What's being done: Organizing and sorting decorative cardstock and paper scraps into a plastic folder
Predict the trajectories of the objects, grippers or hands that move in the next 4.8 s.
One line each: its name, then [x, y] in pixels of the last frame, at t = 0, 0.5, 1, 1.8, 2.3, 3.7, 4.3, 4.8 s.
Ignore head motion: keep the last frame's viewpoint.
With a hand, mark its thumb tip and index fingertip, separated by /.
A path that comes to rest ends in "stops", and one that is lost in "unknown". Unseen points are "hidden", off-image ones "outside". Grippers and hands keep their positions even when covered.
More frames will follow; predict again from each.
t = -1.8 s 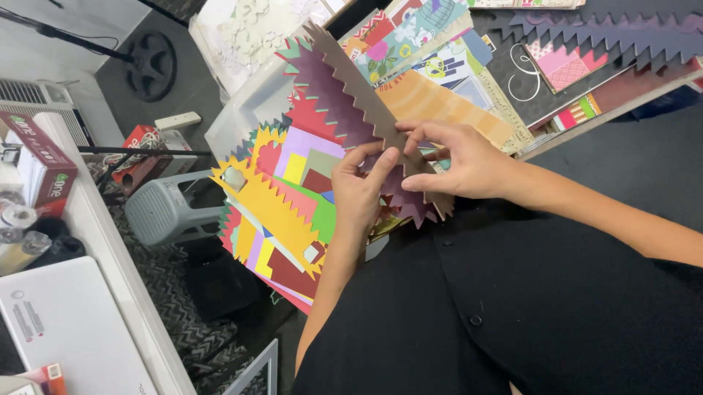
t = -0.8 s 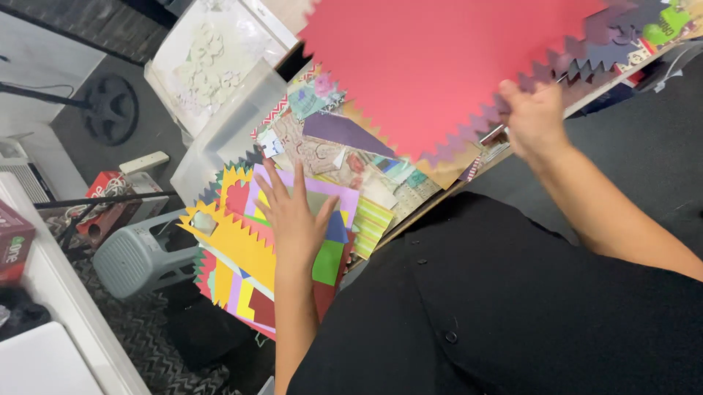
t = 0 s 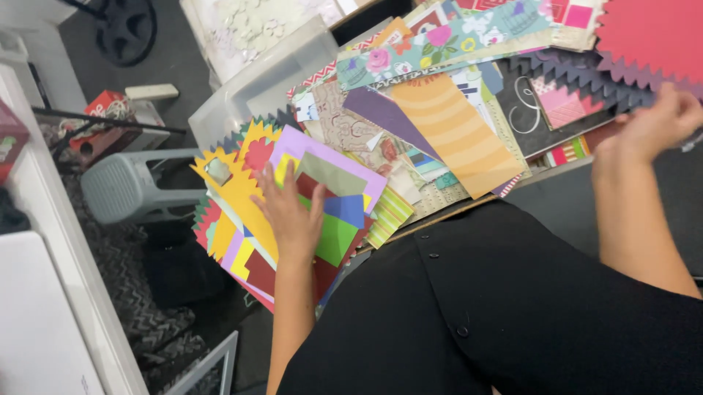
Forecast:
red and purple zigzag-edged cardstock sheets: [665, 33] [607, 40] stops
teal floral paper strip: [442, 42] [419, 55] [379, 172] [259, 214] [252, 208] stops
patterned scraps with orange striped strip: [453, 132] [453, 132] [453, 132] [434, 97] [464, 87] [374, 131] [405, 171] [406, 142]
dark purple paper strip: [384, 116] [384, 116] [384, 116] [384, 116] hidden [424, 145] [435, 148] [446, 151]
left hand: [321, 185]/[291, 161] [289, 206]/[275, 197] [371, 152]/[354, 135] [249, 208]/[199, 207] [371, 126]/[308, 103] [387, 132]/[329, 95] [346, 190]/[361, 171] [334, 148]/[347, 141]
right hand: [666, 92]/[672, 98] [474, 63]/[481, 19] [389, 195]/[382, 181] [452, 167]/[454, 103] [484, 149]/[501, 94] [403, 82]/[400, 77] [427, 74]/[424, 47] [437, 52]/[435, 30]

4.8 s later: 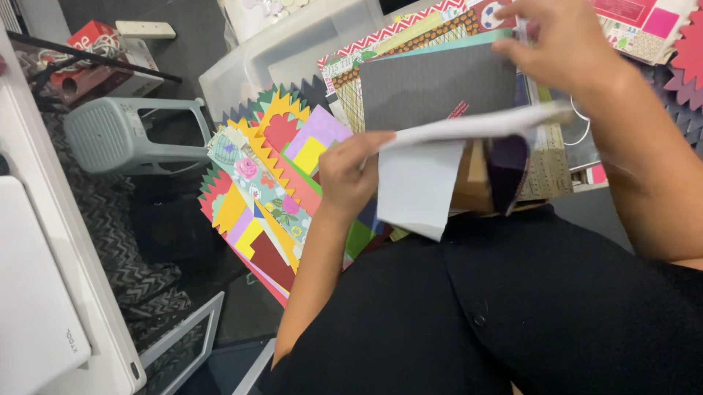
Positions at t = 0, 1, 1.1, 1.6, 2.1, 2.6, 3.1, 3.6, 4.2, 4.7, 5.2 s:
stack of solid-colored cardstock scraps: [283, 189] [283, 189] [283, 189] [283, 189] [284, 219] [287, 233] [274, 267] [268, 261] [285, 215] [289, 199] [286, 229]
patterned scraps with orange striped strip: [456, 148] [217, 139] [221, 181] [281, 204] [261, 217] [257, 237] [255, 272] [249, 266] [269, 207] [276, 191] [269, 227]
dark purple paper strip: [507, 170] [424, 62] [426, 65] [448, 100] [448, 100] [448, 100] [448, 100] [466, 105] [493, 93] [472, 104] [472, 104]
pile of large patterned and gray papers: [445, 93] [445, 93] [445, 93] [445, 93] [445, 93] [445, 93] [445, 93] [450, 122] [466, 118] [459, 144] [459, 144]
blue cardstock piece: [358, 225] [358, 225] [358, 225] [358, 225] [330, 250] [343, 272] [342, 282] [340, 282] [347, 277] [358, 261] [355, 276]
left hand: [375, 144]/[392, 139] [201, 179]/[175, 163] [194, 206]/[178, 181] [241, 191]/[195, 172] [246, 258]/[237, 243] [236, 280]/[253, 269] [259, 308]/[240, 296] [240, 307]/[230, 291] [248, 248]/[231, 229] [251, 224]/[227, 222] [254, 268]/[240, 246]
right hand: [497, 44]/[499, 17] [436, 115]/[444, 47] [436, 113]/[444, 45] [371, 164]/[375, 128] [339, 195]/[337, 169] [358, 213]/[353, 201] [341, 230]/[329, 197] [366, 202]/[370, 183] [390, 181]/[390, 161] [350, 185]/[364, 157] [332, 216]/[330, 203]

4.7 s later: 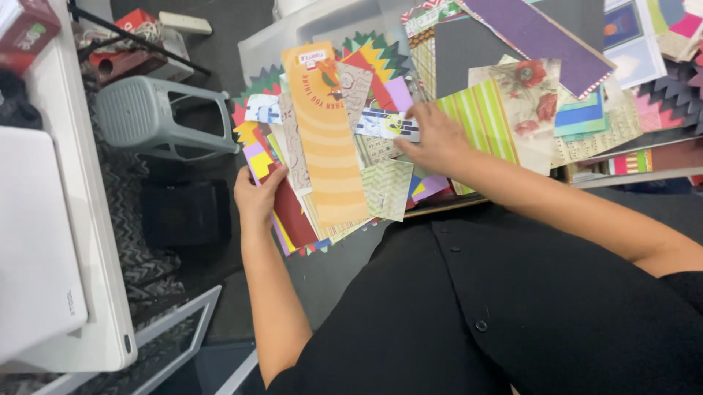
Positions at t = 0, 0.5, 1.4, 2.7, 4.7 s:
stack of solid-colored cardstock scraps: [338, 143] [344, 168] hidden hidden [538, 119]
patterned scraps with orange striped strip: [326, 134] [314, 168] hidden hidden [518, 104]
translucent plastic folder: [319, 31] [319, 31] [339, 102] [326, 96] [348, 102]
blue cardstock piece: [414, 187] [406, 204] hidden hidden [614, 207]
left hand: [294, 168]/[268, 167] [289, 214]/[276, 194] [403, 80]/[387, 59] [424, 152]/[422, 145] [417, 114]/[416, 145]
right hand: [396, 140]/[412, 115] [377, 166]/[374, 156] unknown

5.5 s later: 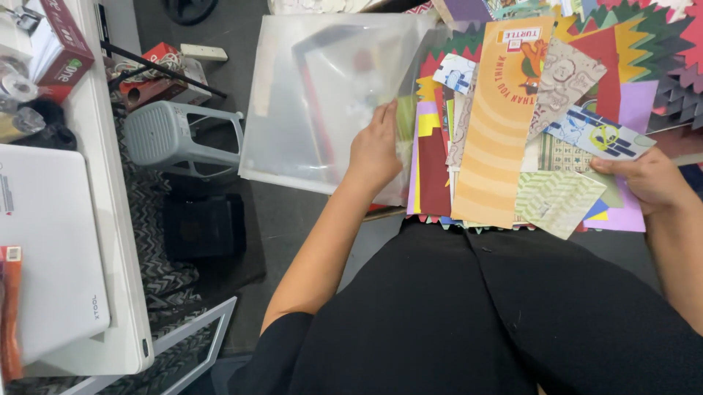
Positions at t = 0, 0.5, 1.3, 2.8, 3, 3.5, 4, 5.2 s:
stack of solid-colored cardstock scraps: [533, 126] [516, 122] [521, 125] [501, 112] [481, 118] [491, 106] [494, 96] [489, 88]
patterned scraps with orange striped strip: [500, 121] [484, 112] [466, 113] [448, 80] [431, 119] [429, 104] [434, 80] [412, 82]
translucent plastic folder: [332, 101] [334, 111] [322, 101] [343, 80] [341, 82] [333, 81] [346, 78] [360, 77]
blue cardstock piece: [596, 207] [574, 199] [565, 204] [520, 197] [523, 205] [526, 189] [526, 179] [529, 166]
left hand: [386, 156]/[393, 101] [398, 154]/[412, 105] [405, 128]/[403, 64] [391, 136]/[409, 62] [397, 124]/[405, 51] [399, 119]/[416, 45] [394, 126]/[416, 50] [399, 156]/[430, 119]
right hand: [590, 161]/[591, 151] [577, 154]/[583, 134] [567, 160]/[570, 143] [543, 146]/[543, 135] [531, 162]/[530, 135] [532, 139]/[532, 132] [526, 139]/[529, 128] [527, 118]/[537, 102]

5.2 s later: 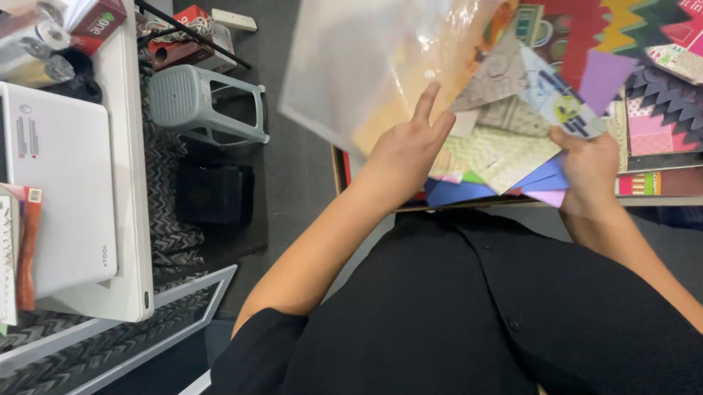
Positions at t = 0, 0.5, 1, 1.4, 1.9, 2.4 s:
stack of solid-colored cardstock scraps: [511, 93] [482, 94] [459, 109] [458, 102] [491, 94] [478, 94]
patterned scraps with orange striped strip: [434, 77] [411, 77] [405, 99] [409, 98] [422, 88] [416, 80]
translucent plastic folder: [379, 66] [359, 79] [376, 93] [381, 77] stops
blue cardstock piece: [538, 178] [519, 175] [517, 170] [516, 165] [501, 130] [548, 98]
left hand: [409, 151]/[444, 118] [410, 155]/[450, 106] [446, 197]/[471, 130] [462, 165]/[509, 129] [444, 149]/[462, 97] [437, 147]/[458, 96]
right hand: [544, 130]/[557, 114] [528, 124]/[540, 110] [538, 113]/[542, 93] [539, 113]/[543, 91] [511, 148]/[547, 103] [579, 113]/[592, 100]

